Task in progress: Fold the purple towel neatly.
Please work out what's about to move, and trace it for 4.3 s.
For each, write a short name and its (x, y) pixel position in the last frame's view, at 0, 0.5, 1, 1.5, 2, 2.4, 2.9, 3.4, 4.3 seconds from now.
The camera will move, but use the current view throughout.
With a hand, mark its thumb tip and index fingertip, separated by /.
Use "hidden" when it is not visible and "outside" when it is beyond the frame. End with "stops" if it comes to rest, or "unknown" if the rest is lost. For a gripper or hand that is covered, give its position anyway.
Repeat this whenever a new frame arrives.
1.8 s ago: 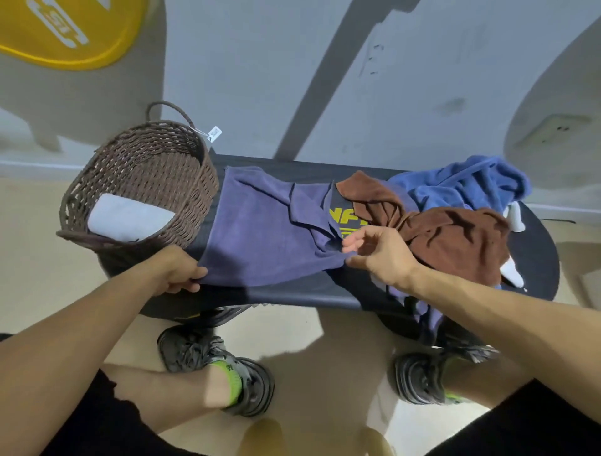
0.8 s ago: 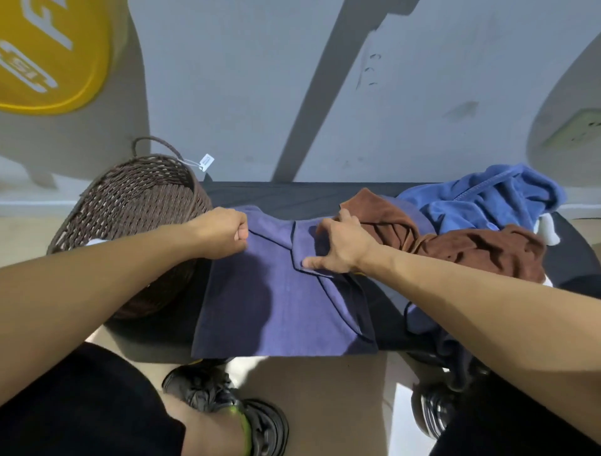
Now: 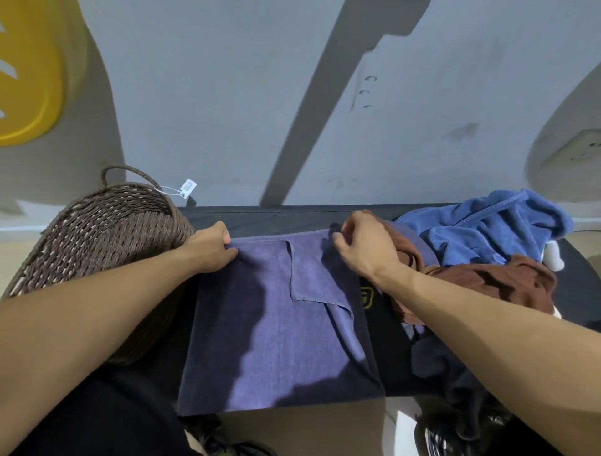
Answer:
purple towel: (280, 320) (278, 320) (282, 317) (280, 315) (304, 318) (331, 355) (342, 391) (312, 327) (315, 334)
left hand: (234, 249)/(224, 241) (235, 250)/(229, 239) (218, 239)/(219, 232) (219, 247)/(222, 237) (214, 242)/(213, 245) (208, 270)/(209, 268) (225, 308)/(229, 320) (221, 248)/(221, 255) (323, 331)/(322, 339)
right hand: (337, 232)/(347, 234) (337, 241)/(339, 248) (344, 233)/(354, 226) (333, 231)/(339, 223) (398, 232)/(399, 241) (479, 279)/(466, 278) (468, 290)/(471, 306) (386, 235)/(387, 243) (398, 401)/(381, 368)

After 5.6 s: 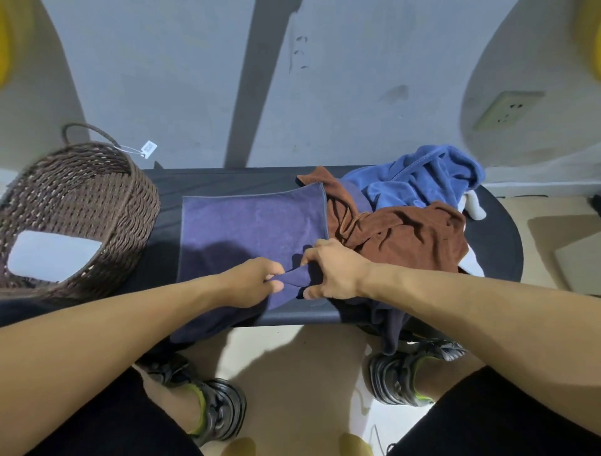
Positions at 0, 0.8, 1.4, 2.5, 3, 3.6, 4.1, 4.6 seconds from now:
purple towel: (252, 249) (258, 249) (260, 275) (257, 257) (260, 255) (257, 257) (247, 283) (248, 281)
left hand: (278, 282)/(267, 285) (222, 305)/(220, 295) (187, 319)/(185, 317) (190, 242)/(188, 248) (189, 228)/(190, 237) (186, 279)/(182, 285) (178, 260)/(162, 275) (174, 255)/(162, 259)
right hand: (302, 294)/(307, 267) (318, 255)/(324, 267) (330, 280)/(334, 284) (324, 231)/(329, 242) (323, 228)/(330, 241) (332, 265)/(336, 254) (311, 273)/(332, 284) (320, 251)/(332, 268)

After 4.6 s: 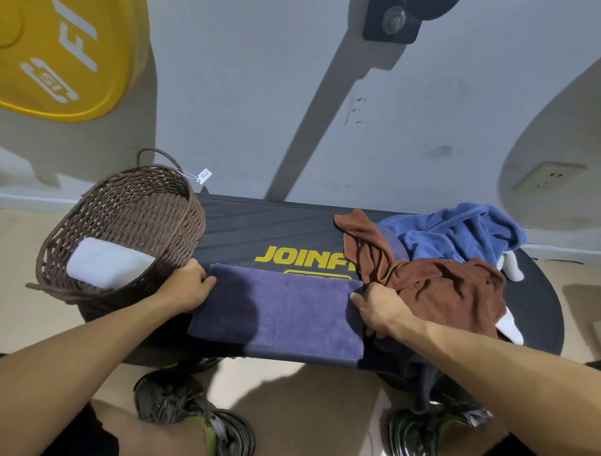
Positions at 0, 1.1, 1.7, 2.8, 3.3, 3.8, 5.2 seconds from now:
purple towel: (280, 312) (297, 308) (272, 308) (252, 309) (263, 303) (299, 325) (319, 318)
left hand: (212, 276)/(201, 280) (294, 333)/(303, 292) (297, 272)/(295, 283) (231, 290)/(212, 301) (250, 307)/(235, 293) (300, 301)/(299, 283) (300, 344)/(297, 329)
right hand: (354, 292)/(365, 310) (364, 295)/(363, 307) (276, 302)/(273, 301) (263, 329)/(257, 299) (277, 295)/(271, 270) (318, 318)/(329, 306) (346, 339)/(352, 337)

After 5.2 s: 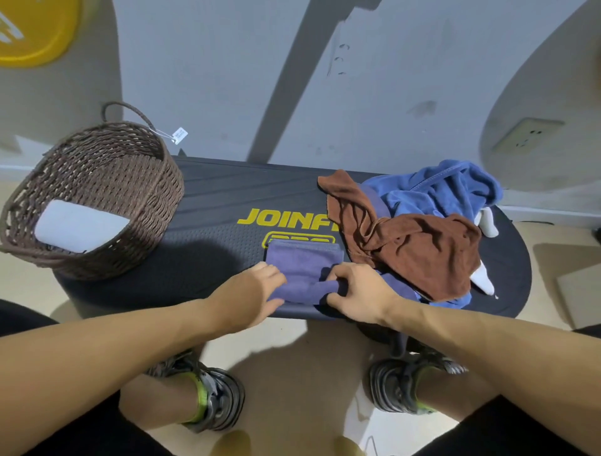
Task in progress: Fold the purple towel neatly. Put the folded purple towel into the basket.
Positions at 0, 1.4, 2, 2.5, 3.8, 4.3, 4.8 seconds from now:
purple towel: (302, 275) (296, 280) (302, 254) (296, 230) (137, 195) (144, 206) (150, 206)
left hand: (284, 300)/(281, 287) (273, 254)/(248, 282) (316, 235)/(299, 243) (323, 178)/(316, 181) (81, 229)/(76, 193) (78, 227)/(81, 212) (80, 215)/(96, 191)
right hand: (329, 294)/(334, 292) (333, 263)/(342, 264) (319, 264)/(338, 222) (296, 251)/(292, 245) (131, 184)/(121, 181) (129, 203)/(123, 202) (128, 203)/(140, 178)

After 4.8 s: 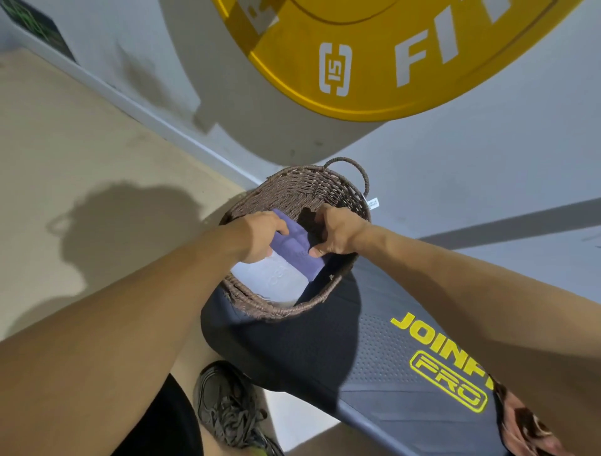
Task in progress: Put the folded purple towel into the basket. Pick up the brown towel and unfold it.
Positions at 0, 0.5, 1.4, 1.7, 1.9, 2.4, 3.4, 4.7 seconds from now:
purple towel: (297, 244) (270, 226) stops
brown towel: (528, 428) (528, 428) (512, 434) (525, 414) (510, 383) (433, 352) (433, 370) (451, 372)
left hand: (269, 248)/(285, 227) (425, 267)/(421, 265) outside outside outside (524, 369)/(511, 363) (521, 411)/(509, 387) outside/(581, 370)
right hand: (309, 255)/(322, 231) (433, 291)/(439, 271) outside outside outside outside/(578, 438) outside outside

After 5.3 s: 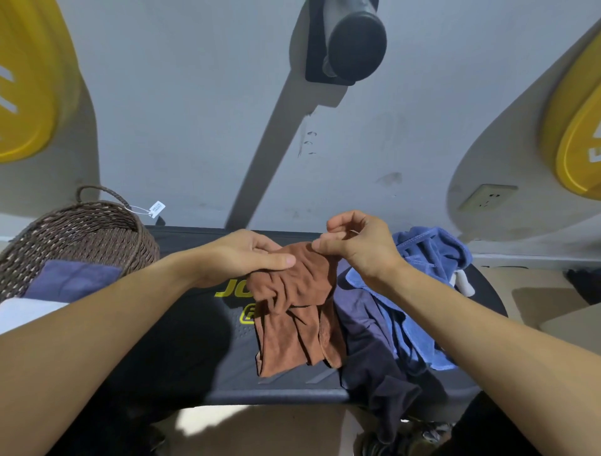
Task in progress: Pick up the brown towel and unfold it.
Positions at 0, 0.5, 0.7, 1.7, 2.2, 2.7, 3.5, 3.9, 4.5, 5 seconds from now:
brown towel: (298, 306) (299, 304) (304, 293) (283, 292) (284, 296) (283, 299) (272, 307) (274, 300) (275, 286) (277, 276)
left hand: (296, 267)/(293, 264) (302, 244)/(293, 239) (290, 275)/(290, 272) (219, 251)/(200, 256) (243, 282)/(224, 293) (282, 307)/(266, 307) (270, 360)/(260, 347) (256, 360)/(258, 351) (279, 356)/(279, 334) (287, 310)/(279, 313)
right hand: (313, 248)/(328, 229) (306, 248)/(307, 248) (336, 223)/(324, 223) (338, 253)/(334, 242) (325, 301)/(326, 298) (320, 340)/(319, 336) (294, 357)/(304, 339) (310, 365)/(314, 364) (306, 353)/(307, 331) (310, 308)/(310, 305)

